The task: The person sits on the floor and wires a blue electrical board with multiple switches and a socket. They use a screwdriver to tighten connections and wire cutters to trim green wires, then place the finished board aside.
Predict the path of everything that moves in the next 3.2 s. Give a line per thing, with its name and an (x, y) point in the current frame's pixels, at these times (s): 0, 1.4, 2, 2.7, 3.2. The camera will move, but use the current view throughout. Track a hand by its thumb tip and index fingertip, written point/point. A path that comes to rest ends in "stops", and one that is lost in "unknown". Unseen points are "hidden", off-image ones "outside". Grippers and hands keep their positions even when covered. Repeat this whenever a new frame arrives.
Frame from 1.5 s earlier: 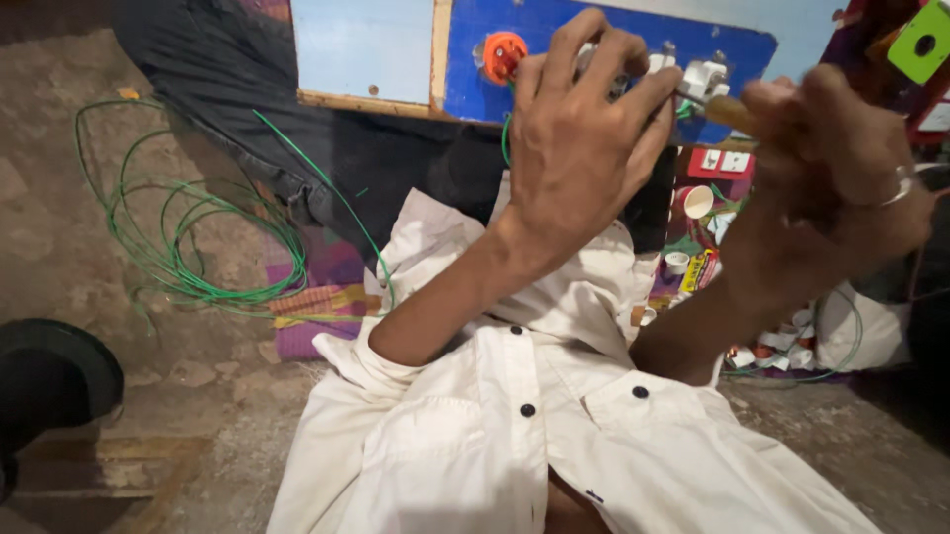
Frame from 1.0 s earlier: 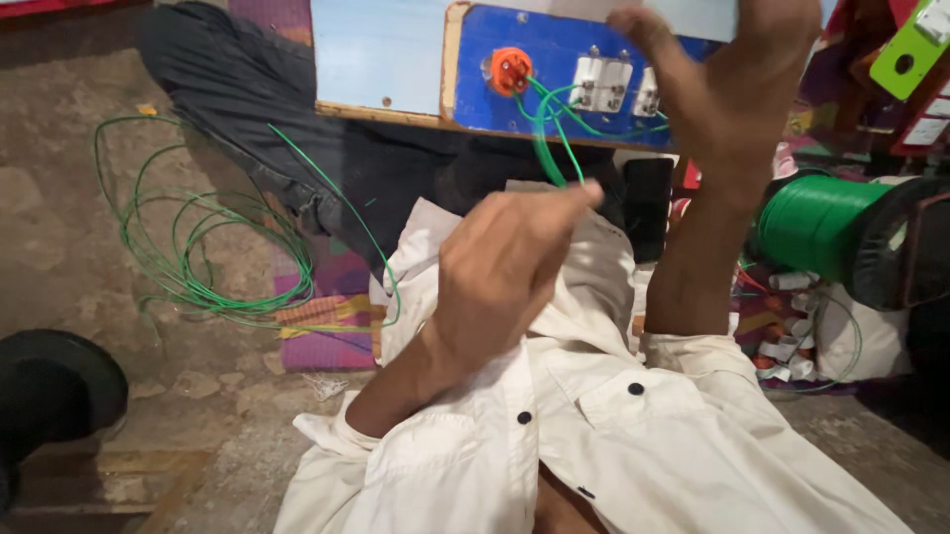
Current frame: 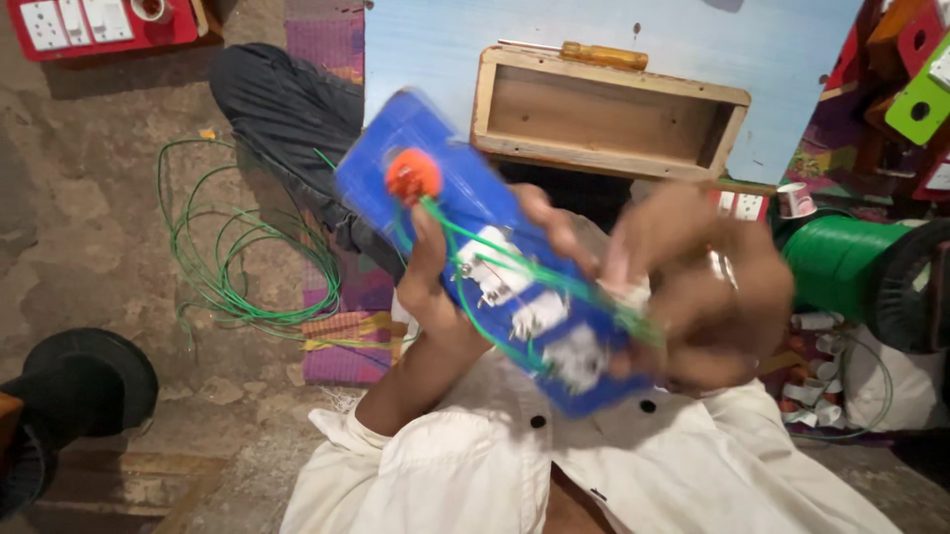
blue switch panel with green wires: (497, 260) (708, 118) (725, 103) (630, 96) (614, 91)
left hand: (418, 230)/(546, 236) (551, 149)/(584, 110) (633, 123)/(630, 106) (570, 176)/(567, 163) (576, 189)/(577, 172)
right hand: (598, 365)/(616, 356) (703, 198)/(738, 116) (701, 135)/(751, 87) (629, 172)/(656, 105) (618, 174)/(662, 93)

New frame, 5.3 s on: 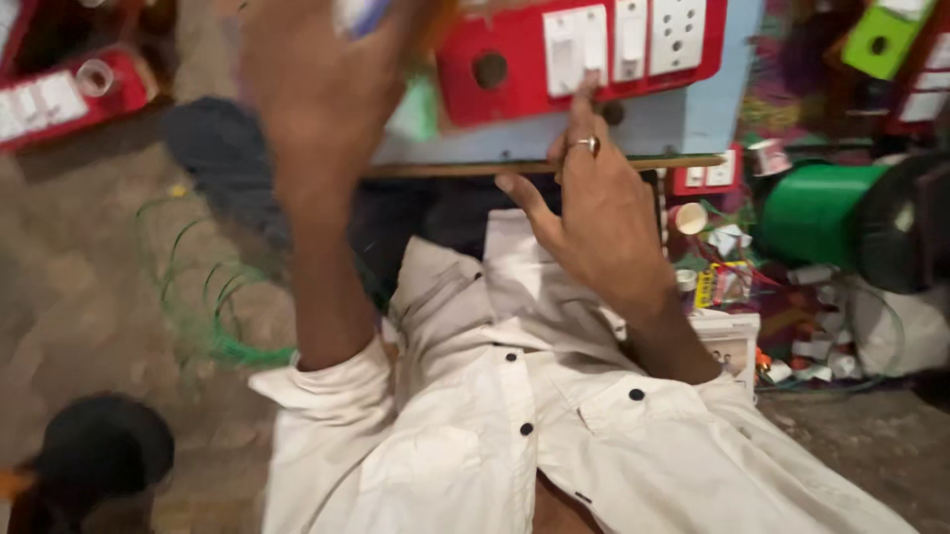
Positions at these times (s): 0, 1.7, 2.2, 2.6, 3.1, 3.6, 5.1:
red switchboard with round hole: (579, 56) (480, 118) stops
left hand: (397, 10)/outside (31, 12)/outside (386, 179)/(362, 169) (518, 152)/(482, 91) (512, 150)/(478, 92) (517, 151)/(482, 91) (554, 277)/(562, 249)
right hand: (508, 183)/(600, 72) (534, 198)/(522, 144) (735, 245)/(733, 236) (739, 345)/(729, 342) (768, 319)/(774, 330) (838, 282)/(837, 285) (705, 261)/(684, 253)

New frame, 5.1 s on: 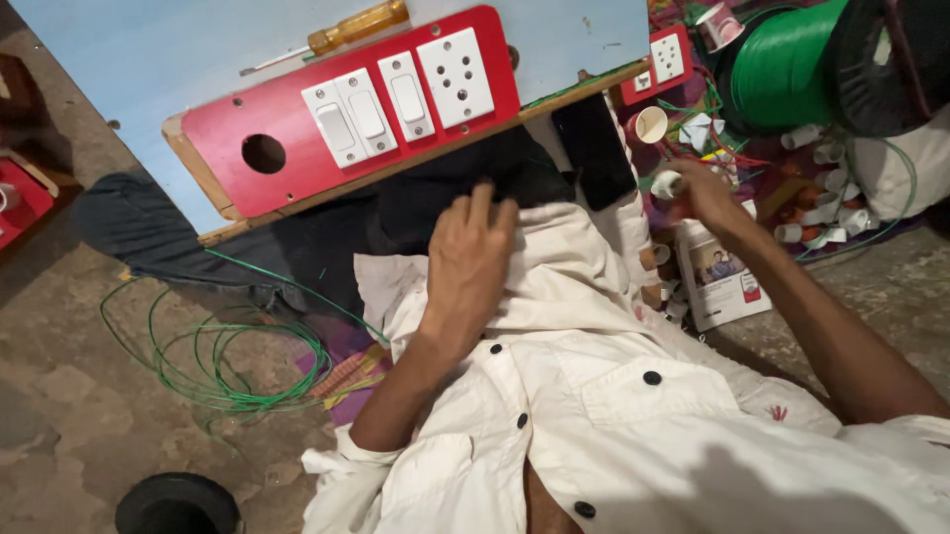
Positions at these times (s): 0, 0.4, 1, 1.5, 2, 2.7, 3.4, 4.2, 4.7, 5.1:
small red, blue and yellow packet: hidden hidden hidden hidden hidden (677, 119) (676, 110) (682, 102) (679, 120) (669, 162)
left hand: (511, 240)/(510, 209) (501, 225)/(480, 219) (516, 241)/(509, 226) (509, 222)/(495, 204) (503, 227)/(498, 209) (671, 105)/(686, 115) (667, 98)/(650, 94) (662, 116)/(665, 94) (658, 125)/(668, 103) (650, 132)/(659, 118)
right hand: (670, 164)/(648, 161) (556, 223)/(543, 203) (503, 230)/(493, 211) (492, 225)/(480, 205) (513, 241)/(496, 223) (690, 132)/(710, 113) (689, 111)/(704, 97) (724, 136)/(777, 43) (710, 124)/(717, 110) (678, 149)/(687, 131)

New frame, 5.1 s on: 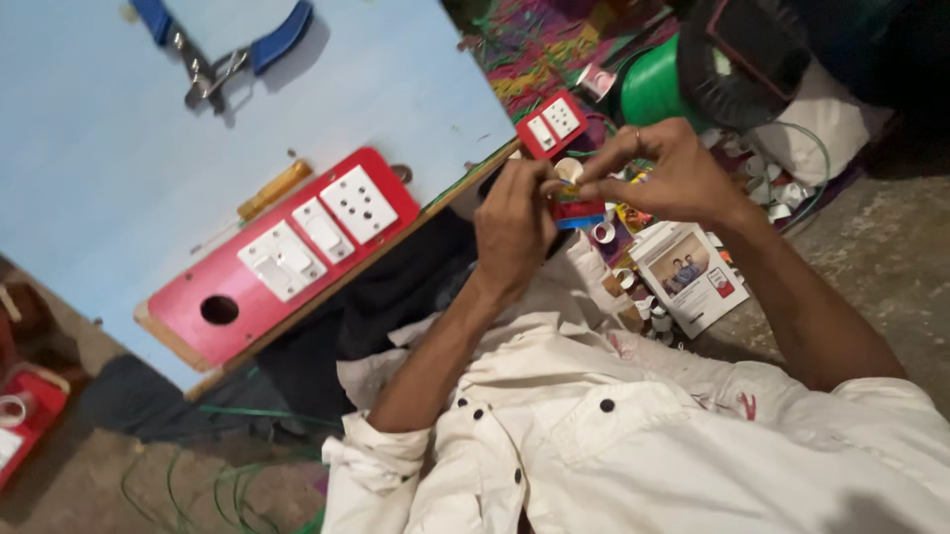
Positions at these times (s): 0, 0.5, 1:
small red, blue and yellow packet: (576, 203) (573, 201) (566, 169)
left hand: (551, 185)/(551, 173) (551, 189)/(548, 181) (554, 160)/(565, 150)
right hand: (580, 190)/(582, 174) (586, 179)/(594, 142) (578, 148)/(582, 136)

